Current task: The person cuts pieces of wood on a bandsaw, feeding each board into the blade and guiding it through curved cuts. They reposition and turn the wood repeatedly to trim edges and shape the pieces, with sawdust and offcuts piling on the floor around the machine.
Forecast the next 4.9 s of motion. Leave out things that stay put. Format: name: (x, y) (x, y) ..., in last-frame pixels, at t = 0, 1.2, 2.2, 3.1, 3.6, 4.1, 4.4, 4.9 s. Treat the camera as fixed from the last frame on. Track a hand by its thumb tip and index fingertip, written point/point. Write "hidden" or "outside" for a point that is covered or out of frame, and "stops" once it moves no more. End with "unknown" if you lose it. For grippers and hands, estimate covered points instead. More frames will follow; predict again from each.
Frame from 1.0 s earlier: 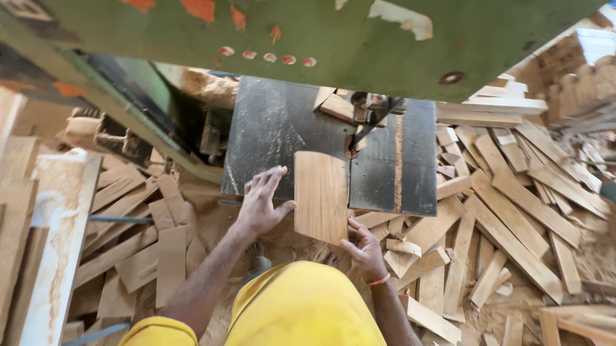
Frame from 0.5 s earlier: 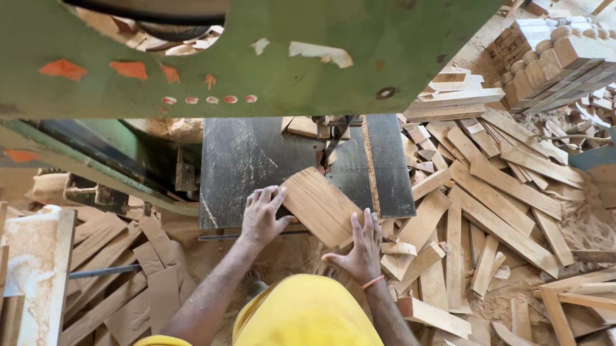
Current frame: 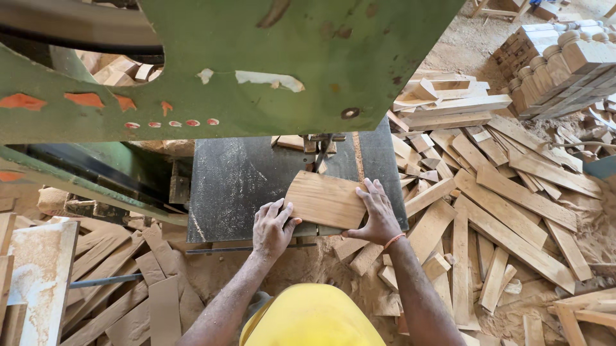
flat wooden board with curved edges: (325, 200) (329, 188) (320, 189) (321, 208) (320, 217) (318, 213) (318, 211) (316, 208)
left hand: (301, 220)/(289, 204) (306, 211)/(291, 192) (296, 210)/(282, 191) (295, 225)/(281, 204) (292, 211)/(281, 187) (291, 205)/(281, 181) (290, 203)/(281, 180) (289, 199)/(281, 176)
right hand: (345, 236)/(358, 190) (355, 215)/(356, 173) (344, 220)/(349, 174) (342, 248)/(353, 200) (314, 263)/(348, 225) (311, 257)/(346, 220) (310, 255)/(346, 219) (307, 251)/(345, 216)

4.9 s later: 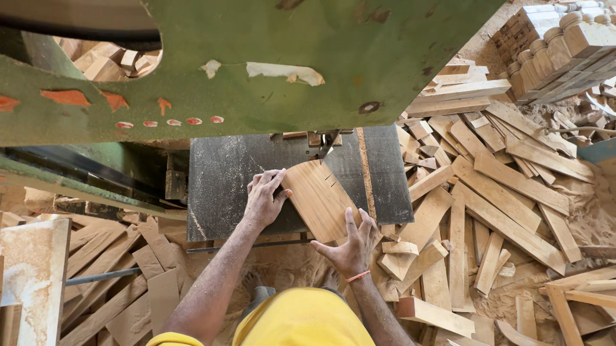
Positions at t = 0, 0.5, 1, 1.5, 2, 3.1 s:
flat wooden board with curved edges: (321, 201) (321, 201) (315, 198) (315, 195) (311, 194) (310, 184)
left hand: (292, 192)/(283, 169) (291, 193)/(282, 169) (286, 189)/(279, 167) (286, 183)/(281, 159) (283, 181)/(279, 158) (285, 168)/(278, 142)
right hand: (312, 245)/(350, 209) (313, 245)/(348, 209) (306, 241)/(342, 208) (302, 237)/(341, 204) (297, 236)/(336, 205) (291, 224)/(332, 197)

